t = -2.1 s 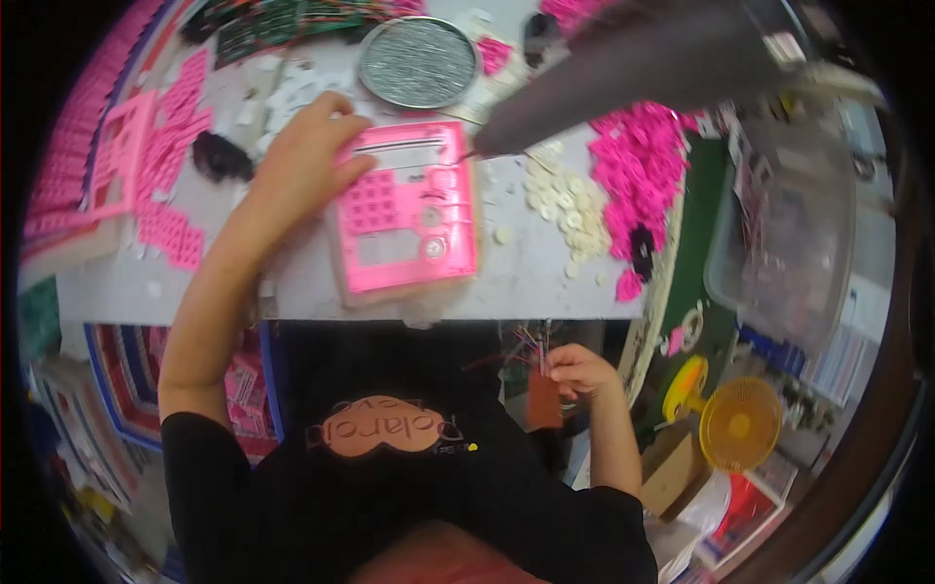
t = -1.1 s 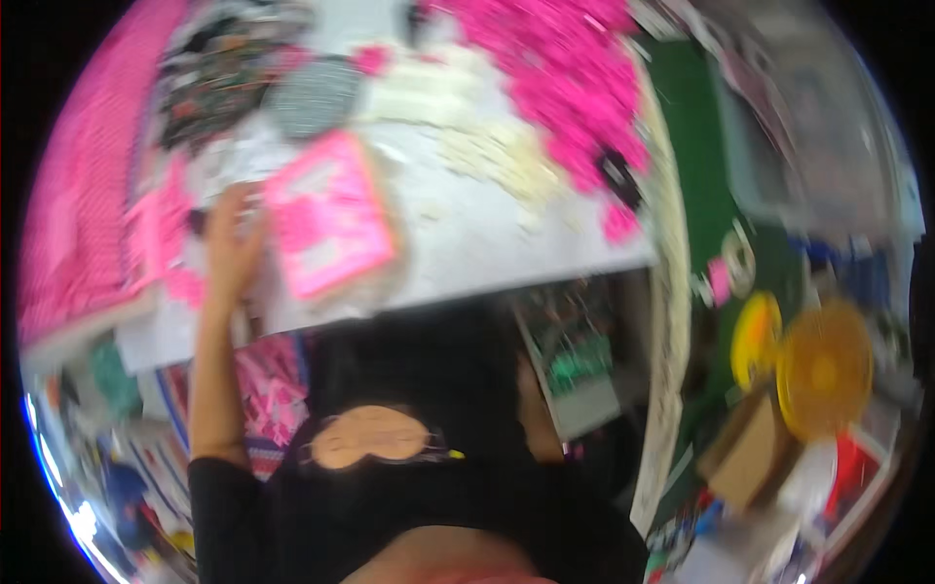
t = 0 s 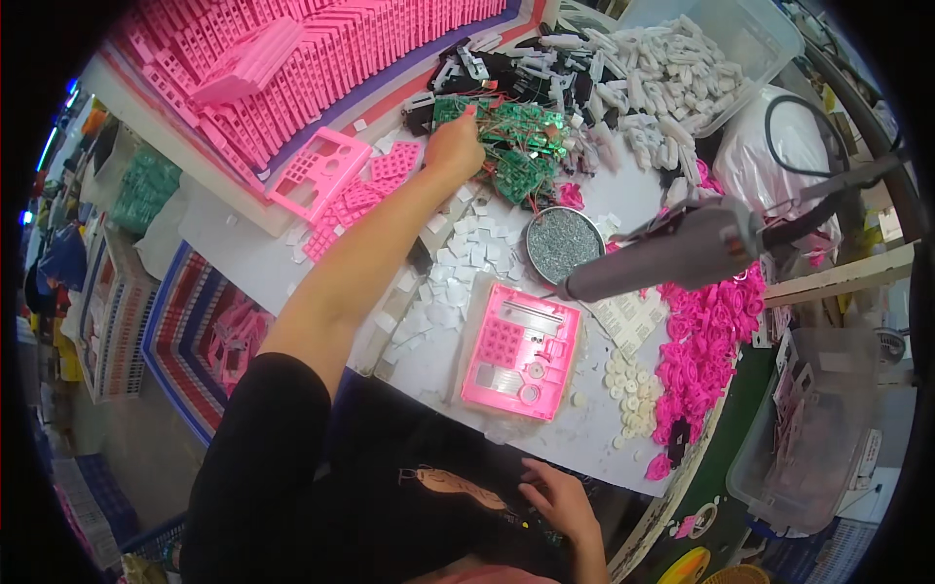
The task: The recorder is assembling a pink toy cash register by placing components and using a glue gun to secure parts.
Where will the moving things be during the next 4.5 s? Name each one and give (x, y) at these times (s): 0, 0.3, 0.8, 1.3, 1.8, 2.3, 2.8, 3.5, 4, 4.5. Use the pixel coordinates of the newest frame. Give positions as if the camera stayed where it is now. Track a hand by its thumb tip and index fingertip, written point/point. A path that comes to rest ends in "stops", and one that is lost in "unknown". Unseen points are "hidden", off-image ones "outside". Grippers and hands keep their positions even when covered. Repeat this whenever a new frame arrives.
brown-backed green circuit board with wires: (457, 115) (468, 172) (422, 102) (459, 97) (450, 125) (494, 314) (467, 319) (483, 334) (476, 337) (474, 341)
left hand: (476, 142)/(470, 128) (477, 135)/(464, 137) (416, 96)/(417, 95) (443, 90)/(448, 86) (440, 127)/(452, 116) (440, 359)/(428, 301) (458, 344)/(473, 310) (460, 352)/(484, 335) (459, 356)/(492, 337) (454, 355)/(472, 329)
right hand: (525, 488)/(529, 463) (520, 458)/(519, 431) (517, 452)/(516, 427) (509, 439)/(505, 416) (494, 407)/(490, 387) (540, 304)/(533, 304) (589, 327)/(572, 314) (571, 328)/(572, 318) (522, 368)/(517, 348) (612, 411)/(603, 415)

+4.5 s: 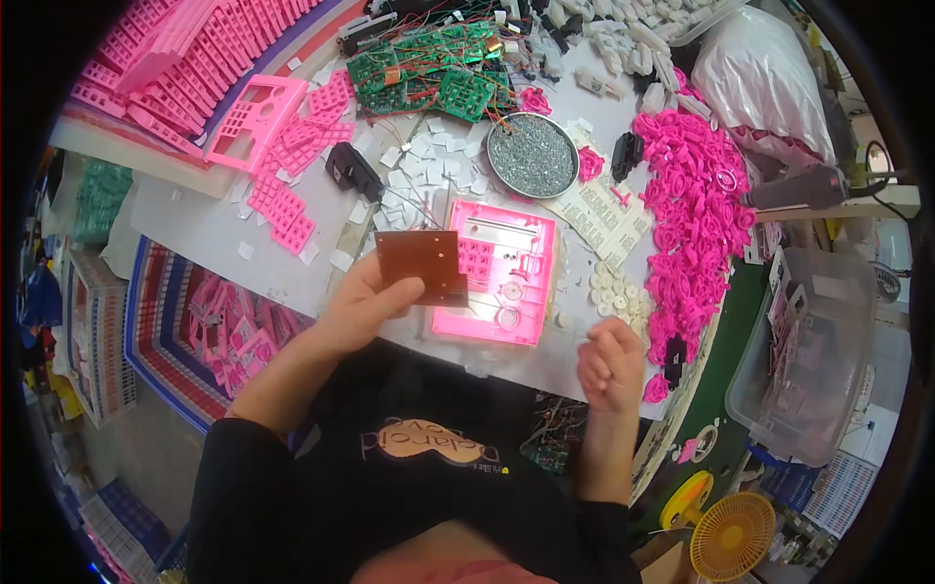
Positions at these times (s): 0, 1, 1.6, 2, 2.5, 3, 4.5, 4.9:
brown-backed green circuit board with wires: (422, 267) (496, 314) (500, 290) (494, 304) (495, 302) (500, 285) (478, 270) (478, 270)
left hand: (413, 286)/(430, 254) (451, 373)/(459, 355) (426, 311)/(428, 296) (446, 300)/(444, 281) (453, 285)/(449, 270) (444, 301)/(450, 284) (417, 322)/(414, 302) (424, 310)/(423, 294)
right hand: (600, 331)/(590, 336) (502, 321)/(490, 294) (513, 285)/(493, 266) (505, 299)/(485, 280) (505, 297)/(485, 278) (511, 278)/(496, 254) (490, 260)/(494, 240) (489, 265)/(494, 235)

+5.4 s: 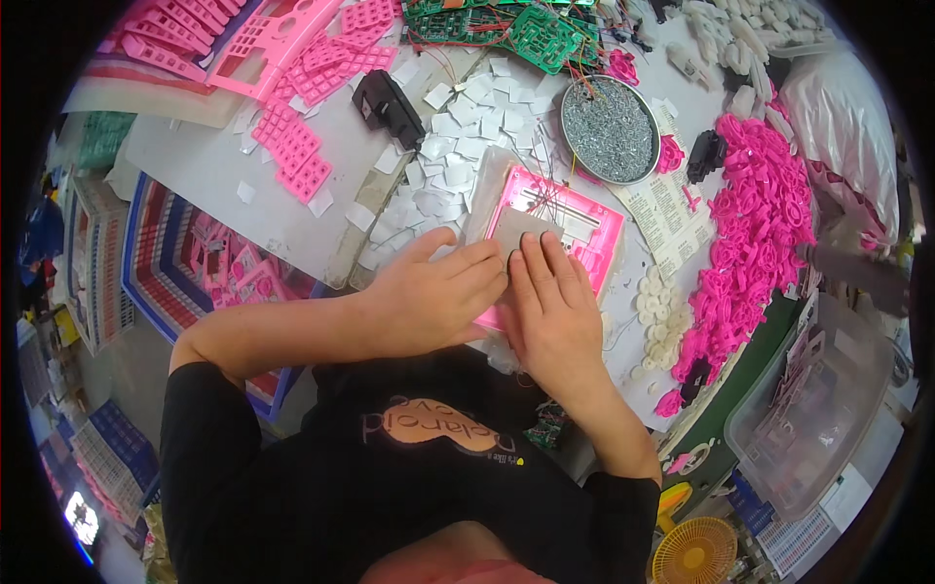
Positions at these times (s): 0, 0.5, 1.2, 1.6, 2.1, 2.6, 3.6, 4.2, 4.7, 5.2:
gray electric screwdriver: (862, 273) (862, 273) (862, 273) (862, 273) (847, 287) (843, 274) (682, 356) (684, 292) (786, 347) (777, 355)
left hand: (476, 331)/(500, 277) (606, 160)/(603, 151) (620, 132)/(605, 124) (485, 273)/(497, 262) (481, 281)/(495, 265) (489, 281)/(498, 271) (500, 295)/(505, 271) (503, 320)/(517, 280) (590, 161)/(589, 155) (620, 123)/(613, 121)
right hand: (515, 304)/(522, 257) (514, 298)/(521, 253) (509, 302)/(517, 254) (514, 302)/(511, 261) (832, 261)/(843, 228) (841, 302)/(822, 186) (588, 339)/(608, 293) (596, 251)/(614, 242) (737, 331)/(750, 269) (714, 328)/(726, 276)

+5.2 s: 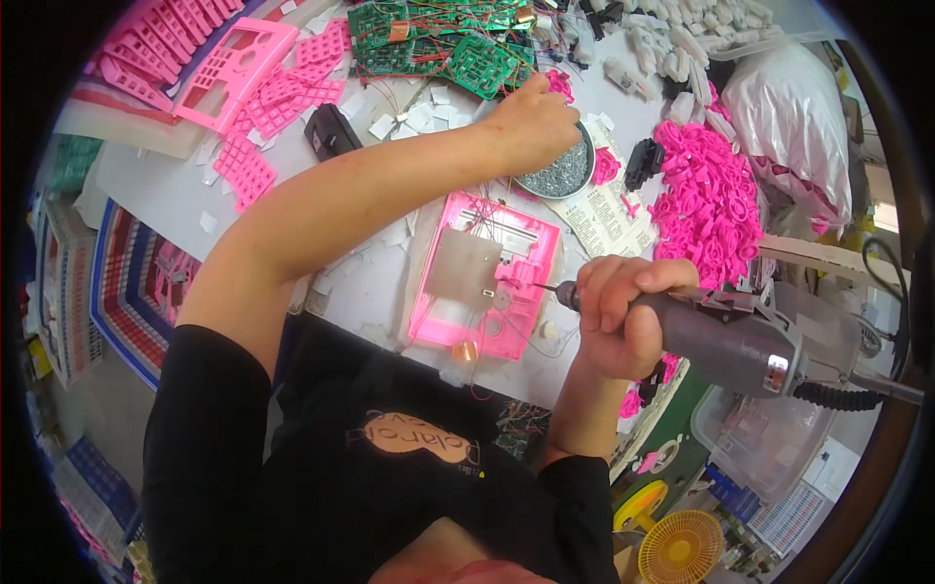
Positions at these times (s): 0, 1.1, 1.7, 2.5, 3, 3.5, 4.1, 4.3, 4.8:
gray electric screwdriver: (698, 334) (639, 388) (565, 364) (583, 273) (578, 258) (603, 289) (585, 257) (574, 256) (556, 248)
left hand: (558, 142)/(551, 140) (446, 318)/(451, 312) (433, 299)/(436, 291) (424, 350)/(405, 317) (432, 343)/(420, 301) (441, 282)/(433, 250) (440, 345)/(422, 272) stops
right hand: (641, 321)/(650, 272) (549, 398)/(567, 347) (456, 332)/(483, 315) (473, 248)/(498, 222) (464, 231)/(491, 211) (489, 264)/(507, 227) (473, 235)/(501, 210) (458, 234)/(486, 213) (446, 234)/(475, 212)

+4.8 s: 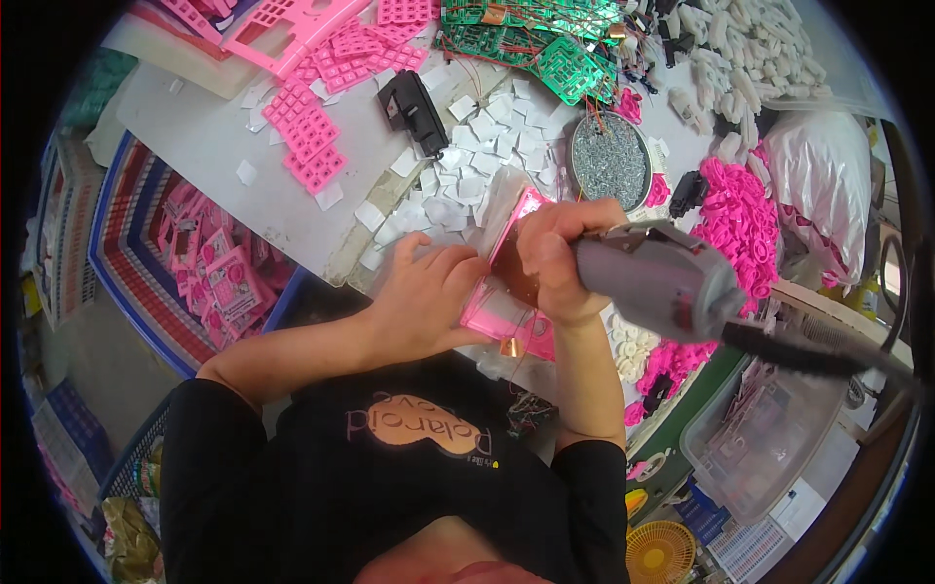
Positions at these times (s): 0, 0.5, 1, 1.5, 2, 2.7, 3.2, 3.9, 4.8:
gray electric screwdriver: (643, 273) (793, 288) (830, 315) stops
small copper contact piece: (511, 347) (513, 315) (515, 281) (520, 279) (523, 275) (523, 277) (525, 279) (510, 280) (502, 280)
left hand: (485, 338)/(480, 266) (498, 334)/(510, 325) (498, 297)/(506, 293) (506, 287)/(519, 269) (500, 282)/(509, 269) (513, 290)/(512, 284) (508, 281)/(516, 274) (503, 278)/(517, 268) (487, 250)/(487, 228)
right hand: (544, 238)/(569, 221) (671, 275)/(732, 245) (526, 292)/(526, 257) (532, 286)/(536, 270) (537, 282)/(542, 277) (533, 300)/(541, 283) (526, 298)/(537, 291) (509, 302)/(516, 290) (513, 321)/(516, 293)

